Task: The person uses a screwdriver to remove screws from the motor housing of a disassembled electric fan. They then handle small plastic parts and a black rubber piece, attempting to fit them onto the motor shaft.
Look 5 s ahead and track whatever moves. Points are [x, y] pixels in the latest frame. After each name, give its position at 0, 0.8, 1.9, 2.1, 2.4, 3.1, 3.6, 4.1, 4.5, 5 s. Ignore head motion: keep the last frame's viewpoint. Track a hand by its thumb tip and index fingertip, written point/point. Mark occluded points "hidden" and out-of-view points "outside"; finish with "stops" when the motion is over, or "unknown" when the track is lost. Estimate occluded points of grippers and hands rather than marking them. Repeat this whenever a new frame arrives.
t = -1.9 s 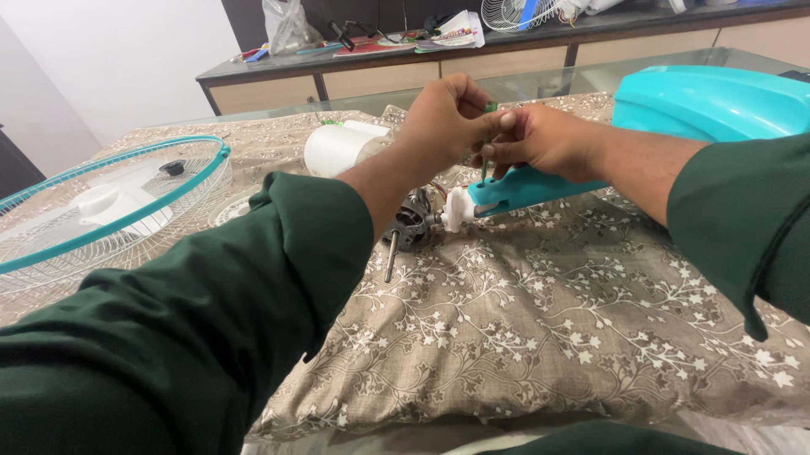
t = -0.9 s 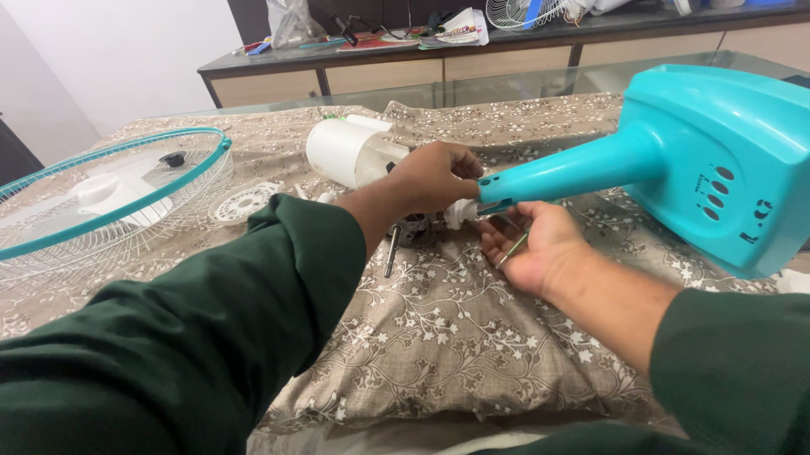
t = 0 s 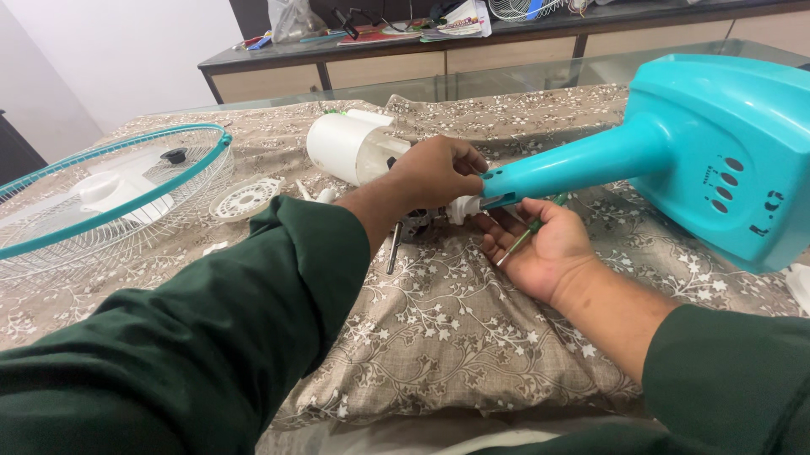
green-handled screwdriver: [526, 234] [514, 229] [518, 220] [524, 222] [526, 220] [556, 110] [563, 124] [564, 128] [560, 129] [555, 137]
teal fan base with neck: [683, 152] [680, 150] [685, 148] [677, 148] [680, 147] [684, 129] [695, 132] stops
metal fan motor with shaft and wires: [415, 222] [416, 218] [422, 217] [421, 223] [420, 225] [411, 201] stops
left hand: [479, 189]/[480, 172] [479, 188]/[480, 173] [482, 176]/[471, 168] [482, 176]/[468, 172] [476, 172]/[470, 165] [426, 128]/[417, 145] [326, 153]/[322, 166] [321, 216]/[306, 214] [416, 167]/[404, 169] [472, 223]/[475, 165]
right hand: [527, 201]/[517, 205] [524, 206]/[515, 202] [527, 153]/[517, 183] [524, 162]/[518, 188] [510, 175]/[511, 195] [537, 143]/[565, 115] [543, 150]/[570, 135] [544, 150]/[572, 138] [542, 151]/[569, 142] [554, 203]/[567, 135]

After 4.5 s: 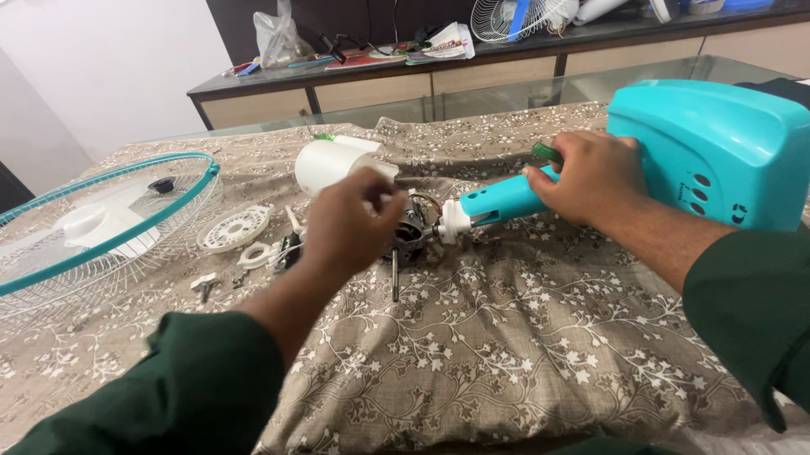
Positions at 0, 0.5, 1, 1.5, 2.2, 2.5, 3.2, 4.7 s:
green-handled screwdriver: [547, 153] [543, 160] [601, 134] [656, 135] [605, 161] [583, 181] [596, 165] [624, 170]
teal fan base with neck: [677, 161] [678, 157] [722, 130] [761, 130] [741, 142] [736, 145] [746, 141] [768, 141]
left hand: [404, 196]/[392, 198] [463, 249]/[463, 190] [460, 245]/[449, 205] [464, 247]/[452, 199] [470, 250]/[460, 206] [495, 219]/[464, 222] [476, 202]/[464, 210] [462, 208]/[465, 206]
right hand: [530, 175]/[557, 166] [544, 226]/[554, 158] [624, 175]/[622, 135] [654, 194]/[673, 135] [590, 213]/[619, 157] [580, 219]/[594, 169] [592, 199]/[613, 159] [608, 224]/[640, 169]

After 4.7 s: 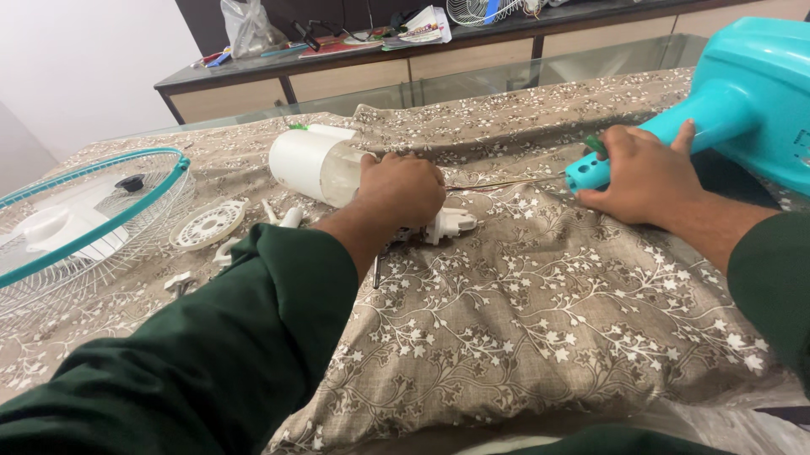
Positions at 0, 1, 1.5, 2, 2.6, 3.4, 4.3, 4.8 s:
green-handled screwdriver: [595, 145] [581, 161] [554, 194] [557, 195] [559, 192] [546, 186] [532, 189] [489, 182]
teal fan base with neck: [728, 107] [745, 120] [661, 148] stops
metal fan motor with shaft and wires: [390, 225] [383, 219] [379, 211] [377, 209] [404, 182] [404, 192] stops
left hand: [435, 191]/[439, 189] [401, 169]/[393, 169] [407, 225]/[335, 180] [402, 228]/[360, 199] [430, 196]/[387, 173] [347, 177]/[365, 179] [414, 214]/[369, 176] [410, 214]/[370, 177]
right hand: [582, 200]/[611, 144] [567, 202]/[590, 162] [542, 223]/[559, 197] [543, 224]/[561, 200] [544, 220]/[563, 198] [533, 133]/[530, 158] [505, 175]/[508, 184] [463, 213]/[473, 204]

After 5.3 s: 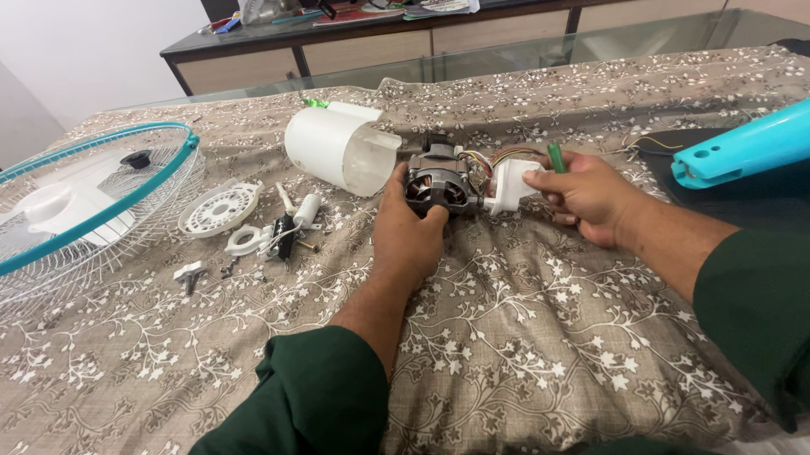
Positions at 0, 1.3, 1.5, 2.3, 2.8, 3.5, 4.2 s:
green-handled screwdriver: [557, 163] [524, 221] [537, 215] [555, 189] [558, 191] [551, 189] [561, 204]
metal fan motor with shaft and wires: [439, 181] [436, 180] [437, 179] [461, 182] [463, 185] [461, 190] [464, 195]
left hand: [438, 209]/[398, 164] [435, 196]/[456, 219] [438, 195]/[460, 218] [504, 200]/[518, 213] [486, 157]/[440, 187] [476, 149]/[458, 181] [427, 159]/[435, 178]
right hand: [528, 177]/[533, 168] [525, 204]/[513, 220] [540, 198]/[527, 211] [600, 163]/[553, 180] [602, 162]/[553, 182] [585, 168]/[551, 179] [532, 223]/[540, 200]

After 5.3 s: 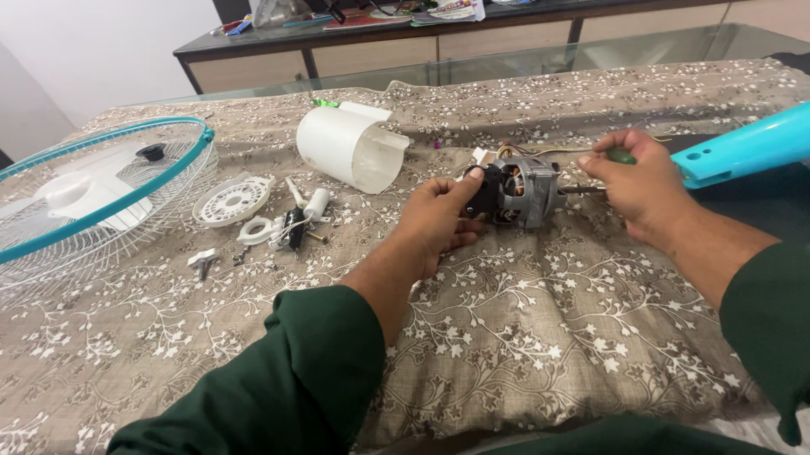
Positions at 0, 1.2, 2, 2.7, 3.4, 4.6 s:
green-handled screwdriver: [613, 155] hidden [552, 133] [560, 162] [497, 205] [504, 210]
metal fan motor with shaft and wires: [519, 192] [519, 181] [502, 159] [503, 162] stops
left hand: [476, 174]/[464, 194] [493, 151]/[480, 169] [457, 145]/[449, 176] [474, 188]/[447, 163] [468, 200]/[457, 175] [464, 200]/[455, 172]
right hand: [583, 163]/[598, 150] [587, 137]/[588, 130] [562, 119]/[570, 113] [540, 152]/[541, 156] [509, 210]/[502, 203] [514, 199]/[497, 224]

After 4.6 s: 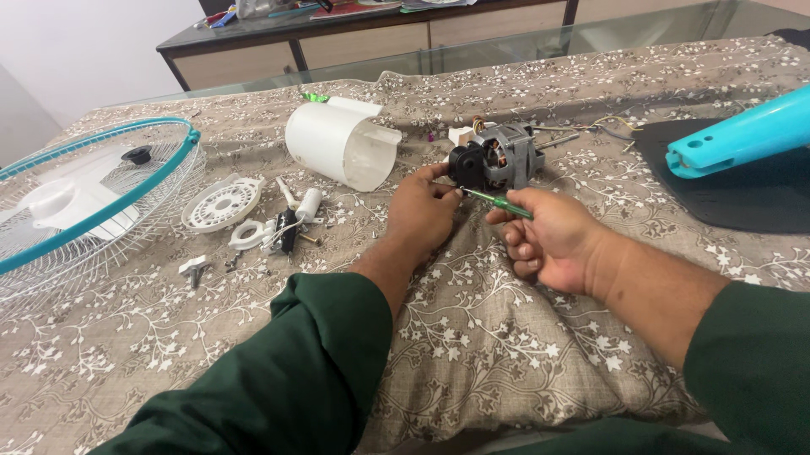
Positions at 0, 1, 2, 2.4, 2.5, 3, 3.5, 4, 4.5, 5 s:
green-handled screwdriver: [500, 203] [489, 222] [479, 226] [491, 222] [492, 224] [482, 202] [491, 209] [512, 212] [511, 222] [510, 218]
right hand: [510, 192]/[494, 218] [486, 209]/[482, 221] [484, 219]/[478, 228] [478, 212]/[482, 221] [480, 213]/[482, 220] [486, 206]/[491, 213] [494, 210]/[490, 219] [506, 210]/[487, 216] [509, 208]/[491, 224] [511, 206]/[489, 222]

